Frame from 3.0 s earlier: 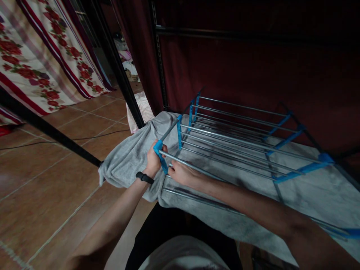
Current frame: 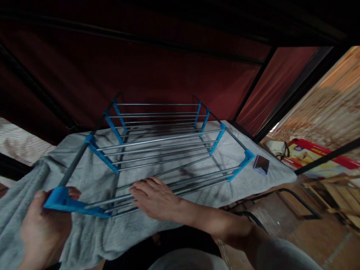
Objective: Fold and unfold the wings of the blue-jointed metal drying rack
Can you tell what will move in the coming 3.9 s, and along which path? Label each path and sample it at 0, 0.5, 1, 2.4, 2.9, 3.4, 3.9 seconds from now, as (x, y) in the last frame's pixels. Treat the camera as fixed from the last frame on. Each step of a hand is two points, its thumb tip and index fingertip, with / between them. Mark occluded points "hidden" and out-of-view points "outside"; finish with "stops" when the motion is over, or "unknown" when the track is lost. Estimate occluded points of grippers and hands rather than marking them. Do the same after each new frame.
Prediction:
right hand: (134, 204)/(134, 193) (209, 205)/(201, 204) (170, 210)/(160, 205) (149, 203)/(146, 201) (148, 203)/(145, 201) (180, 214)/(169, 214) (262, 162)/(247, 160)

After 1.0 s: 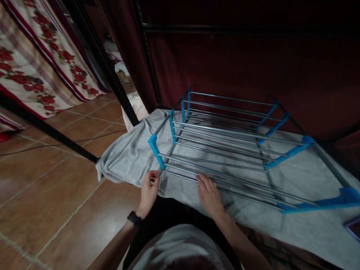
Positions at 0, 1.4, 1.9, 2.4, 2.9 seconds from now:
metal rack with blue joints: (222, 146) (216, 143) (217, 144) (221, 142) (225, 140)
left hand: (161, 178)/(163, 177) (165, 162)/(165, 163) (165, 163)/(165, 162) (158, 164)/(157, 157) (146, 127)/(162, 132)
right hand: (203, 189)/(197, 181) (189, 174)/(187, 172) (189, 173)/(186, 171) (212, 198)/(203, 191) outside/(336, 197)

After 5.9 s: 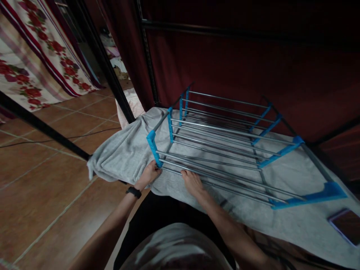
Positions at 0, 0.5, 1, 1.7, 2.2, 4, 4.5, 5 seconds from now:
metal rack with blue joints: (219, 146) (218, 147) (218, 146) (214, 144) (209, 141) (218, 143) (219, 142) (218, 139)
left hand: (160, 171)/(161, 167) (162, 168)/(162, 167) (161, 169)/(162, 168) (162, 168)/(161, 167) (162, 167)/(158, 166) (148, 129)/(167, 139) (156, 134)/(170, 142) (147, 130)/(163, 138)
right hand: (186, 177)/(182, 174) (187, 176)/(182, 174) (183, 176)/(181, 175) (182, 177)/(181, 174) (191, 177)/(192, 178) unknown

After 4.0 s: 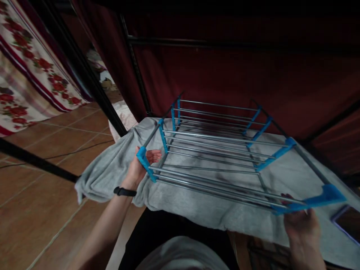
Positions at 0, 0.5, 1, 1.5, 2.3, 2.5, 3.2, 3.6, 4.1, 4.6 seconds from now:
left hand: (140, 144)/(160, 153) (148, 149)/(164, 156) (139, 146)/(157, 152) (146, 159)/(154, 163) (146, 130)/(149, 133) (156, 117)/(162, 123) (165, 121)/(166, 126) stops

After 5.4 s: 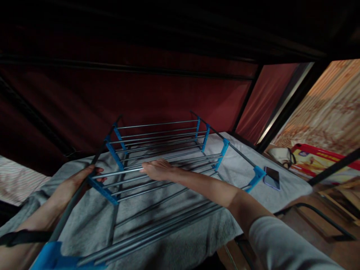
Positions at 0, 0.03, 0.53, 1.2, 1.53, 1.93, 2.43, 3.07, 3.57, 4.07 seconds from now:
metal rack with blue joints: (169, 176) (169, 176) (170, 176) (176, 169) stops
left hand: (95, 168)/(100, 169) (95, 168)/(100, 169) (100, 161)/(102, 168) (164, 158)/(161, 149) (205, 156)/(204, 150) (208, 152)/(209, 150) (208, 151)/(208, 150) (208, 152)/(209, 151) (208, 153)/(209, 153) (209, 152)/(210, 157)
right hand: (140, 172)/(145, 170) (140, 172)/(145, 170) (154, 165)/(152, 165) (232, 131)/(229, 134) (226, 138)/(225, 143) (222, 138)/(220, 143) stops

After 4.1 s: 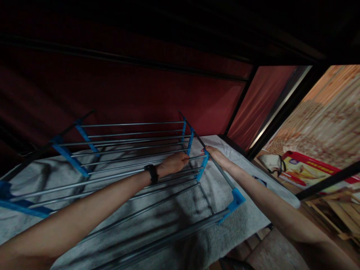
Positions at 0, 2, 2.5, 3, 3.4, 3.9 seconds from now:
metal rack with blue joints: (143, 184) (135, 189) stops
left hand: (188, 162)/(190, 166) (27, 173)/(36, 183) (37, 172)/(40, 185) (39, 169)/(39, 184) (40, 169)/(42, 183) (41, 170)/(44, 183)
right hand: (204, 147)/(202, 154) (135, 177)/(138, 178) stops

